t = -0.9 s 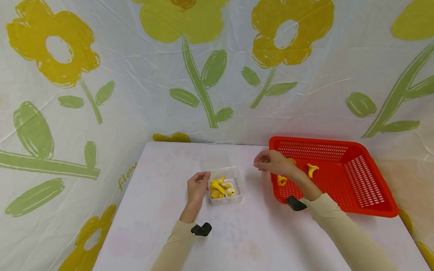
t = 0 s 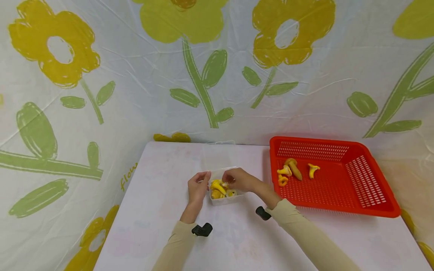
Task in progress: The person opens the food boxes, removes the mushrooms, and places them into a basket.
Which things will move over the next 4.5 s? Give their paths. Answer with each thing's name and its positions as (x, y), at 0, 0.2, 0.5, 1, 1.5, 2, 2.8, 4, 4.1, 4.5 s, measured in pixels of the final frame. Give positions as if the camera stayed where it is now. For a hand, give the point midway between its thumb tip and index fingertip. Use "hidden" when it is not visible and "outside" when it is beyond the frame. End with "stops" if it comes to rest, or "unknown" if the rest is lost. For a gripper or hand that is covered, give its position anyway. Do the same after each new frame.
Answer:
small pale-capped mushroom: (230, 193) (229, 192) (229, 188) (230, 175) (243, 171) (268, 165) (293, 180) (286, 193) stops
right hand: (232, 185) (230, 186) (231, 180) (237, 170) (251, 163) (276, 157) (296, 171) (279, 163) (275, 163) (256, 167)

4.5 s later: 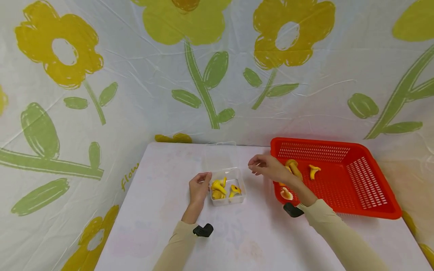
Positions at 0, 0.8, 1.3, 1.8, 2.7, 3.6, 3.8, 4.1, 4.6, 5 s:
long yellow trumpet mushroom: (218, 187) (218, 187) (218, 185) (224, 182) (255, 167) (285, 163) (289, 167) (294, 181) (292, 186) (293, 186)
right hand: (257, 168) (229, 182) (226, 185) (234, 183) (265, 169) (296, 166) (298, 169) (302, 179) (300, 184) (293, 175)

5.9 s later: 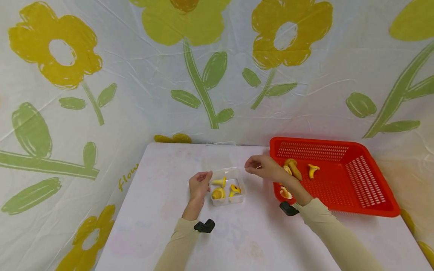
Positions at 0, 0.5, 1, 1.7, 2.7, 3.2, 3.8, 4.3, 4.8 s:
large thick-stemmed mushroom: (218, 193) (218, 193) (217, 193) (223, 182) (264, 169) (286, 164) (301, 171) (299, 180) (302, 180)
right hand: (253, 170) (233, 185) (224, 193) (229, 179) (271, 164) (293, 161) (305, 168) (299, 176) (289, 168)

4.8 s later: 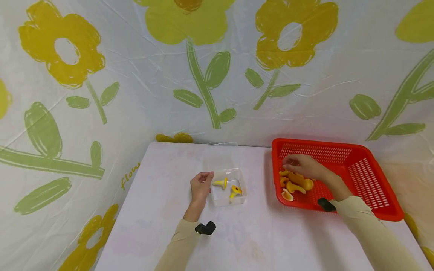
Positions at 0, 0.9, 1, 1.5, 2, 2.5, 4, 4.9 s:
slim flat-capped mushroom: (222, 183) (222, 183) (222, 183) (222, 183) (219, 184) (219, 188) (259, 174) (297, 177)
right hand: (290, 169) (257, 167) (253, 168) (232, 178) (222, 185) (225, 188) (266, 169) (302, 171)

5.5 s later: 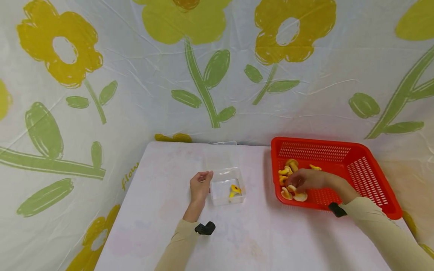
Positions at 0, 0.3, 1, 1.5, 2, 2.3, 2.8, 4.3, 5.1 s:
small yellow trumpet mushroom: (235, 190) (235, 190) (235, 190) (235, 190) (235, 190) (235, 190) (230, 194) (249, 178) (286, 161)
right hand: (297, 189) (294, 189) (282, 173) (259, 173) (239, 182) (233, 189) (233, 194) (252, 171) (292, 157)

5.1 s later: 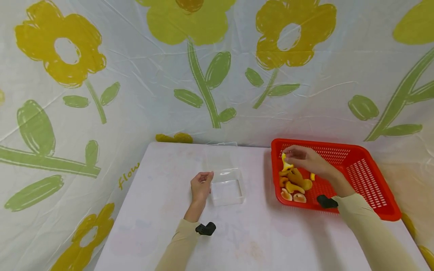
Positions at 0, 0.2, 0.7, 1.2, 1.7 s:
small yellow trumpet mushroom: (286, 162) (292, 163) (301, 164) (305, 170) (304, 172)
right hand: (292, 158) (297, 158) (305, 158) (310, 165) unknown

